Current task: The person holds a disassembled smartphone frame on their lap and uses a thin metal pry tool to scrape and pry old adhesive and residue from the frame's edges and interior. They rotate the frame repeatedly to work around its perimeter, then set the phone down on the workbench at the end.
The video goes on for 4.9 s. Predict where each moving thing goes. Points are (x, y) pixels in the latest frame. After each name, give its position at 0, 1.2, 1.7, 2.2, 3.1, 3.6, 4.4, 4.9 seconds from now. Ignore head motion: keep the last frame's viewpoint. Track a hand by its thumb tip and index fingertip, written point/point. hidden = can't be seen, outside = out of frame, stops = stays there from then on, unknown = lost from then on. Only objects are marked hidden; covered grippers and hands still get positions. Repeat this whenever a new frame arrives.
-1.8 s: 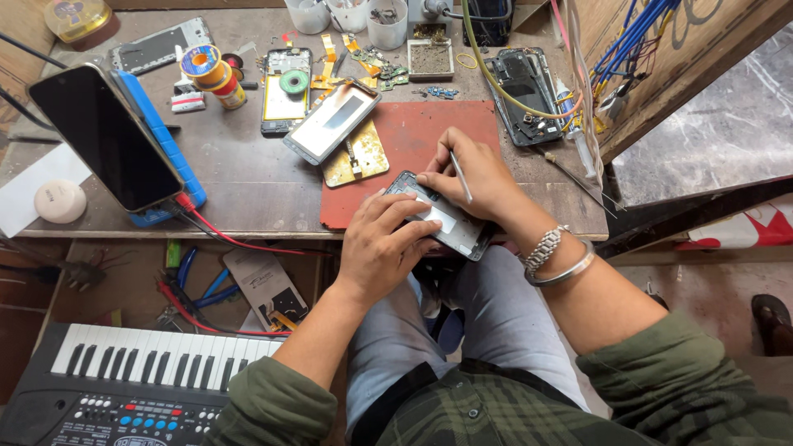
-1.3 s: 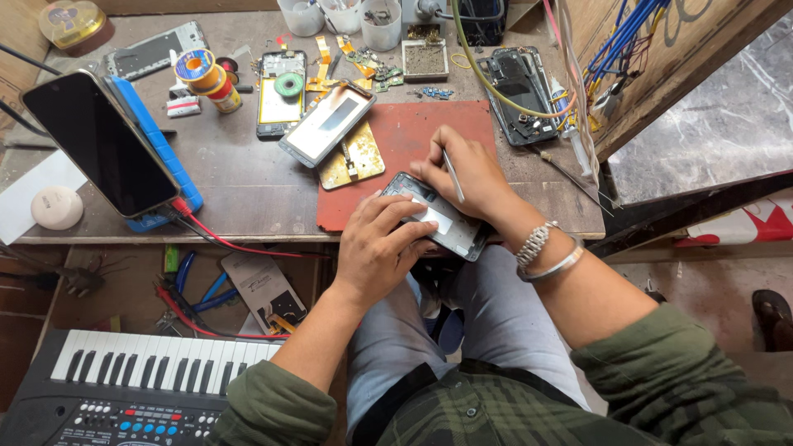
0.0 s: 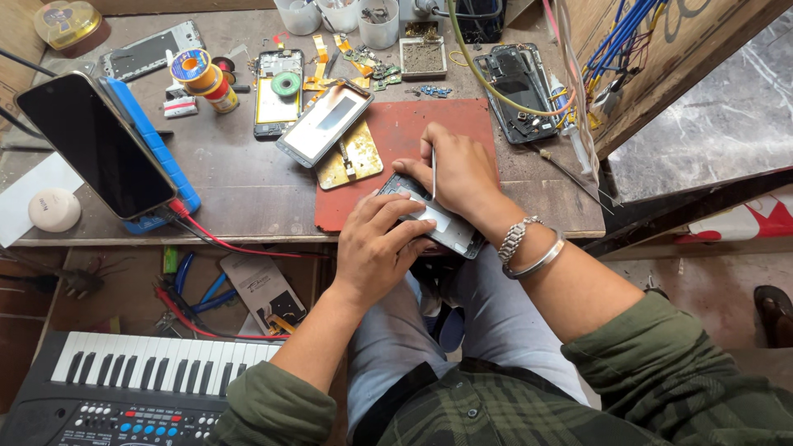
gray smartphone frame with white label: (430, 217) (431, 217) (416, 219) (422, 241) (437, 237) stops
thin metal pry tool: (434, 172) (459, 160) (503, 181) (480, 193) (476, 200) (473, 199) (455, 180) (463, 177)
left hand: (447, 228)/(453, 204) (448, 225)/(449, 201) (410, 213)/(407, 193) (412, 232)/(420, 223) (417, 237)/(435, 224) stops
right hand: (366, 153)/(413, 141) (388, 130)/(420, 109) (433, 129)/(466, 132) (432, 159)/(446, 144) (421, 188)/(427, 186) (419, 188)/(429, 187) (407, 179)/(422, 179) (405, 180)/(417, 183)

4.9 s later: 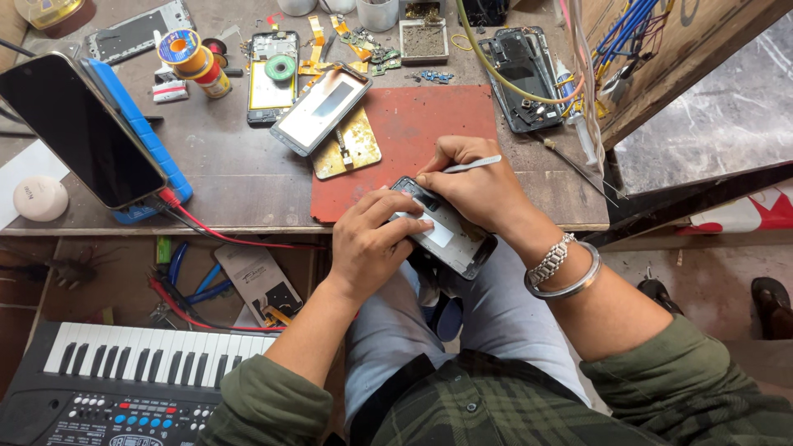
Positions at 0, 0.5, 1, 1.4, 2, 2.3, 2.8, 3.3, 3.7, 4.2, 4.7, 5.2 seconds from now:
thin metal pry tool: (463, 167) (471, 171) (472, 175) (470, 172) (458, 143) (474, 154) (476, 175) (470, 178) (469, 182) (466, 190) (463, 180) (466, 179)
right hand: (404, 170)/(417, 173) (403, 169)/(416, 173) (406, 173)/(416, 175) (403, 172)/(415, 174) (393, 171)/(396, 166) (407, 165)/(414, 160) (426, 169)/(426, 170) (425, 167)/(429, 166) (426, 176)/(426, 171) (416, 179)/(422, 172) (412, 171)/(423, 171) (412, 170)/(421, 171)

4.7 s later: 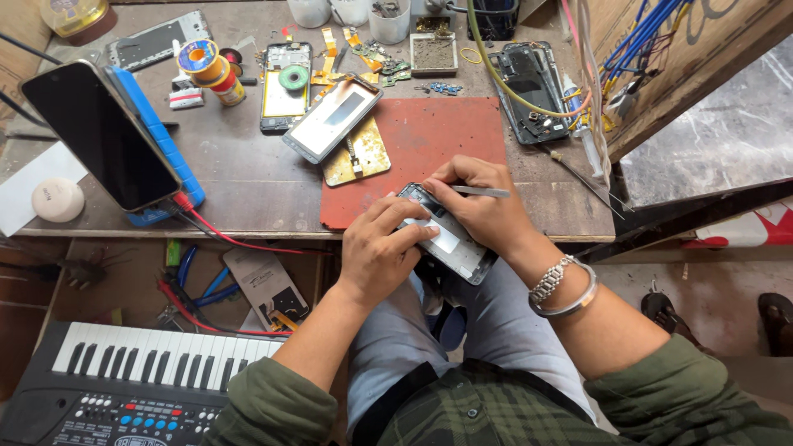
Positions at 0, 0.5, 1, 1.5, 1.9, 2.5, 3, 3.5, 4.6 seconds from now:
thin metal pry tool: (470, 190) (473, 189) (471, 163) (479, 181) (479, 193) (478, 193) (474, 194) (468, 184) (466, 156)
right hand: (420, 179)/(430, 180) (420, 179)/(429, 180) (413, 164)/(421, 169) (431, 184)/(431, 178) (431, 188)/(437, 184) (430, 189)/(437, 184) (424, 186)/(433, 184) (418, 183)/(428, 180) (402, 181)/(403, 179)

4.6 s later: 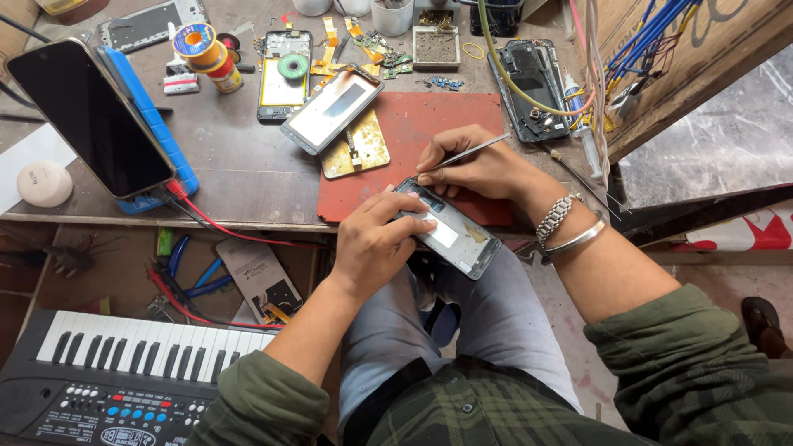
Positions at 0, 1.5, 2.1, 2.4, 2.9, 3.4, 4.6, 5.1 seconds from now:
gray smartphone frame with white label: (444, 228) (422, 238) (422, 239) (422, 239) (421, 237) (419, 239) (446, 239) (445, 238)
thin metal pry tool: (466, 152) (436, 196) (444, 199) (451, 194) (516, 174) (557, 195) (472, 199) (473, 199)
left hand: (417, 227)/(435, 219) (411, 231)/(412, 222) (409, 232)/(412, 225) (407, 232)/(412, 225) (409, 235)/(408, 222) (403, 233)/(408, 235) (417, 245)/(427, 237) (416, 244)/(424, 236)
right hand: (400, 175)/(401, 174) (401, 183)/(409, 170) (404, 187)/(414, 169) (408, 186)/(424, 170) (458, 160)/(478, 151) (521, 142)/(497, 160) (436, 194)/(443, 195) (436, 191)/(443, 196)

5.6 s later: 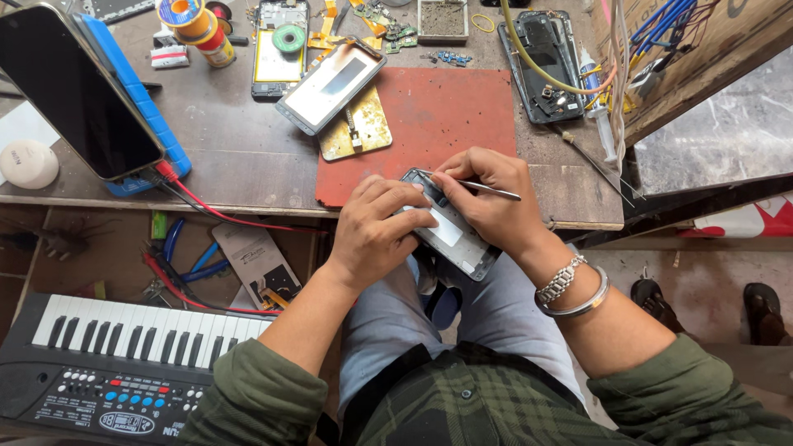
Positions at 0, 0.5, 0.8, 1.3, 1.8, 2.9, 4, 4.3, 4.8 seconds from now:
right hand: (440, 177)/(449, 180) (441, 179)/(451, 183) (436, 176)/(451, 183) (435, 173)/(445, 179) (435, 176)/(440, 176) (435, 174)/(439, 174) (425, 164)/(443, 167) (426, 166)/(440, 167) (444, 176)/(453, 176)

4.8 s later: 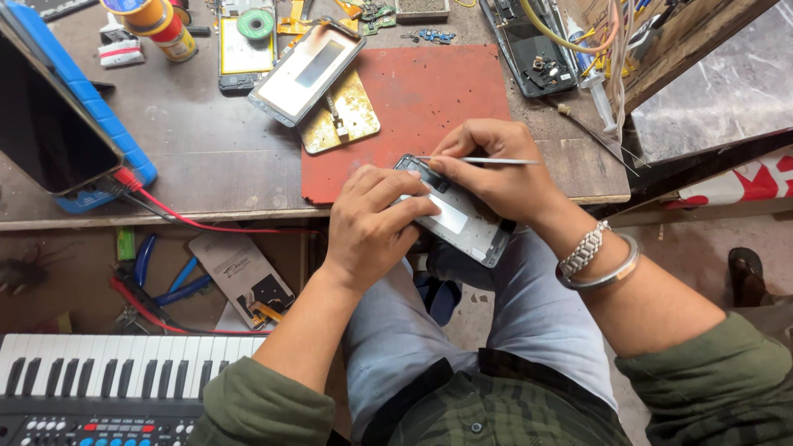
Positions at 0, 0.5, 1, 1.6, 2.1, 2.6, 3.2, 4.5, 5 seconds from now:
gray smartphone frame with white label: (447, 211) (451, 217) (449, 221) (450, 225) (448, 222) (454, 219) (454, 217) (412, 231) (412, 228)
thin metal pry tool: (482, 160) (476, 162) (470, 179) (464, 177) (473, 157) (462, 166) (466, 176) (495, 166) (490, 156)
left hand: (414, 220)/(428, 209) (420, 225)/(432, 214) (418, 228)/(430, 219) (416, 231)/(430, 224) (412, 230)/(431, 222) (420, 226)/(437, 218) (421, 225)/(438, 215) (412, 221)/(416, 219) (410, 213)/(407, 213)
right hand: (436, 164)/(445, 163) (438, 172)/(441, 169) (433, 179)/(437, 173) (429, 182)/(435, 176) (435, 153)/(425, 147) (421, 163)/(426, 148) (427, 179)/(433, 156) (443, 160)/(460, 167) (437, 164)/(448, 166)

